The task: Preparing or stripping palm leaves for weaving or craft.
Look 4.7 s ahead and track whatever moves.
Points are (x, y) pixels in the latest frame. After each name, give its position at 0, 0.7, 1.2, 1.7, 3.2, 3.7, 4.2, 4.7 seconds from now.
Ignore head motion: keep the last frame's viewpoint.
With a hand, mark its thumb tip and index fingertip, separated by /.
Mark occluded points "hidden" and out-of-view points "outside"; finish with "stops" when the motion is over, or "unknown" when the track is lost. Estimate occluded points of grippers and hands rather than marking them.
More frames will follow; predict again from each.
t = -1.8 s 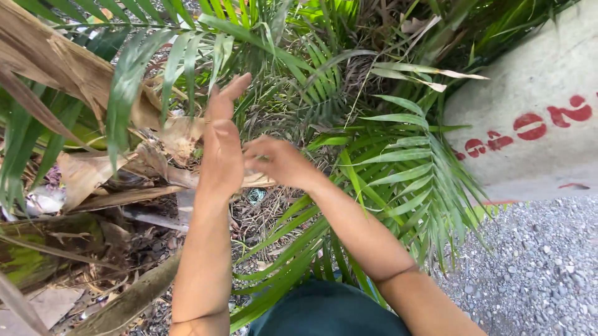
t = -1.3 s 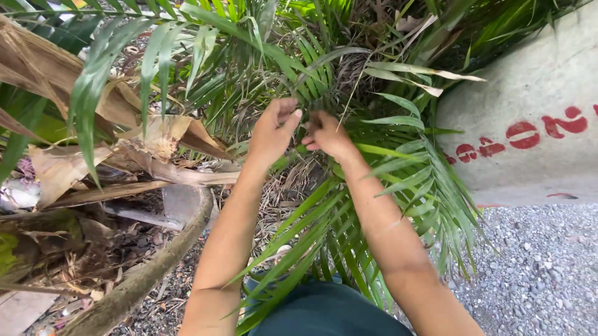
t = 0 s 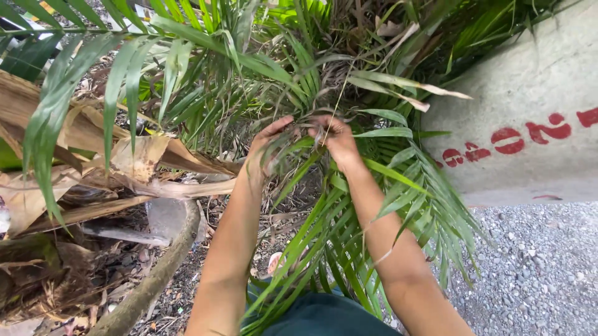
dry grey-brown palm leaflet: hidden hidden (304, 120) (300, 121) (301, 107) (307, 100) (318, 104) (329, 121)
left hand: (286, 132)/(291, 120) (295, 129)/(295, 123) (290, 128)/(283, 118) (290, 122)/(294, 118) (286, 120)/(286, 121) (299, 130)/(299, 131) (310, 130)/(310, 122) (319, 133)/(323, 124)
right hand: (309, 132)/(311, 120) (301, 123)/(302, 122) (302, 119)/(303, 120) (310, 112)/(311, 113) (306, 127)/(306, 122) (302, 117)/(303, 115) (314, 118)/(319, 118) (330, 117)/(329, 118)

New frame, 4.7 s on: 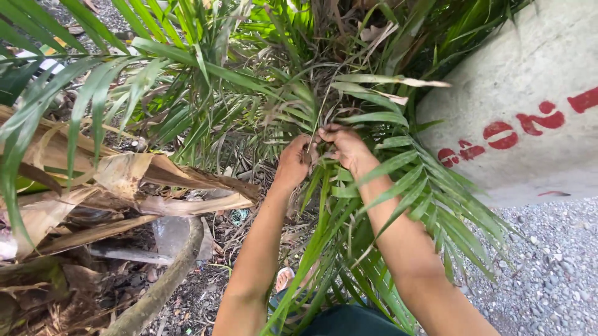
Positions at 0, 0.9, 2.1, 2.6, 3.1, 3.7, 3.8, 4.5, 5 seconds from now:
dry grey-brown palm leaflet: (318, 135) (345, 114) (140, 183) hidden hidden hidden hidden hidden hidden
thin dry leaf strip: hidden hidden hidden hidden hidden hidden hidden (308, 91) (297, 111)
left hand: (308, 148)/(311, 138) (306, 151)/(295, 137) (152, 206)/(131, 196) (173, 181)/(169, 170) (269, 131)/(270, 123) (282, 140)/(279, 132) (286, 139)/(283, 133) (285, 151)/(288, 139) (284, 136)/(284, 109)
right hand: (319, 131)/(318, 132) (333, 125)/(338, 123) (170, 206)/(163, 193) (211, 145)/(212, 151) (278, 138)/(280, 135) (293, 136)/(296, 130) (293, 137)/(296, 132) (302, 80)/(308, 80) (314, 88)/(315, 90)

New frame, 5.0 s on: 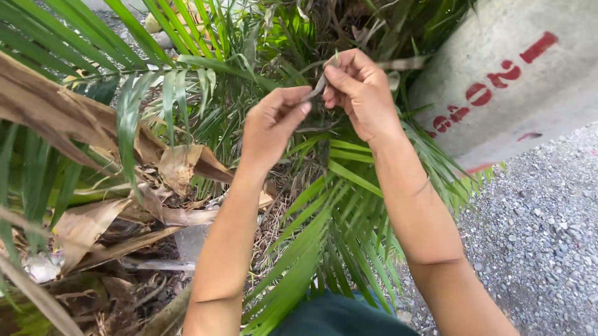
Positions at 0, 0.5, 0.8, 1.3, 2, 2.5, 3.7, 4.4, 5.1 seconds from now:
thin dry leaf strip: (318, 88) (426, 171) (498, 221) (536, 224) hidden hidden hidden hidden hidden
left hand: (309, 109)/(307, 88) (399, 177)/(397, 169) (475, 227)/(476, 219) (509, 235)/(509, 225) (398, 191)/(400, 179) (317, 188)/(312, 173) (327, 201)/(327, 173) (387, 157)/(382, 154) (364, 154)/(358, 125)
right hand: (330, 68)/(331, 69) (457, 171)/(460, 170) (523, 223)/(525, 226) (579, 229)/(579, 229) (486, 172)/(487, 170) (394, 165)/(396, 157) (361, 182)/(373, 163) (374, 190)/(372, 173) (367, 128)/(367, 118)

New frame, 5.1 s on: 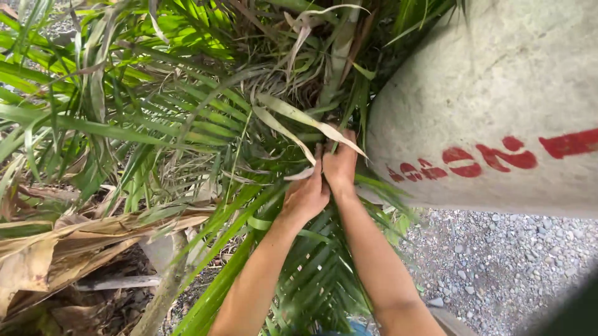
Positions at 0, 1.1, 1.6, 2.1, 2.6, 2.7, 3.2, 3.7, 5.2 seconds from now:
short dark dry leaf strip: hidden (335, 140) (392, 171) (544, 274) hidden hidden hidden hidden hidden
left hand: (326, 181)/(316, 143) (302, 157)/(300, 144) (372, 173)/(364, 162) (510, 251)/(517, 219) (235, 166)/(231, 159) (219, 167)/(214, 159) (244, 192)/(226, 170) (250, 184)/(240, 170) (290, 142)/(291, 134)
right hand: (331, 140)/(331, 125) (331, 141)/(333, 136) (407, 189)/(411, 176) outside (326, 168)/(308, 161) (279, 155)/(264, 148) (283, 175)/(275, 162) (278, 174)/(271, 166) (321, 142)/(320, 129)

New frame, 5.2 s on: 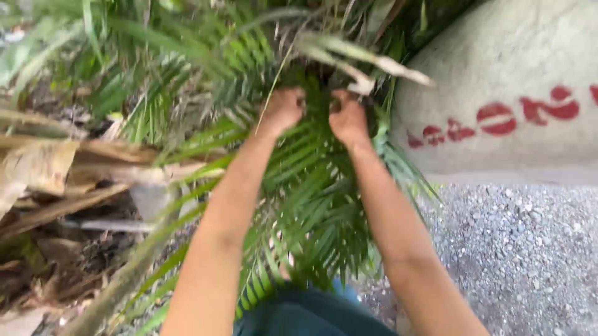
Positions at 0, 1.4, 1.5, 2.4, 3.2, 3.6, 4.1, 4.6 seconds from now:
curled pale dry leaflet: hidden (280, 146) (297, 132) (317, 89) (298, 78) (289, 97) (299, 78) (215, 68)
left hand: (301, 106)/(303, 100) (266, 134)/(261, 111) (269, 135)/(257, 105) (287, 133)/(285, 126) (283, 126)/(282, 117) (288, 138)/(292, 128) (288, 128)/(288, 110) (235, 106)/(239, 83)
right hand: (331, 110)/(331, 97) (280, 140)/(280, 135) (286, 128)/(287, 124) (294, 111)/(297, 109) (285, 112)/(284, 114) (293, 119)/(292, 125) (302, 95)/(296, 104) (246, 90)/(241, 91)

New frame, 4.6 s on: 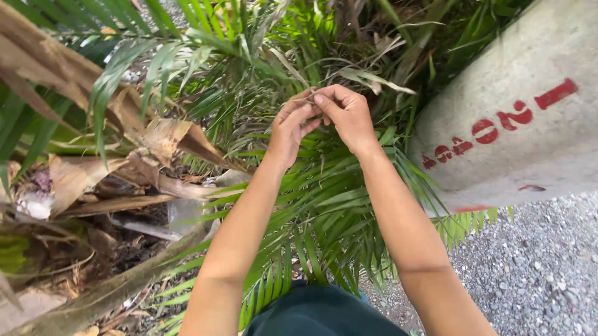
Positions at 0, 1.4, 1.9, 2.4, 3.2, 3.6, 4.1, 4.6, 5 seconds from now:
curled pale dry leaflet: (301, 82) (112, 167) hidden hidden hidden hidden hidden hidden hidden
long reddish-brown dry leaf strip: hidden hidden hidden hidden outside outside (293, 73) (293, 112) (303, 53)
left hand: (307, 107)/(312, 94) (121, 165)/(114, 162) (270, 113)/(269, 105) (328, 117)/(329, 108) (339, 20)/(338, 8) (334, 5)/(314, 0) (337, 59)/(335, 64) (331, 76)/(332, 78) (330, 71)/(330, 71)
right hand: (318, 97)/(313, 98) (178, 163)/(172, 153) (286, 109)/(287, 109) (330, 112)/(327, 108) (366, 21)/(369, 13) (357, 14)/(357, 10) (338, 71)/(338, 65) (341, 79)/(343, 65) (337, 64)/(348, 50)

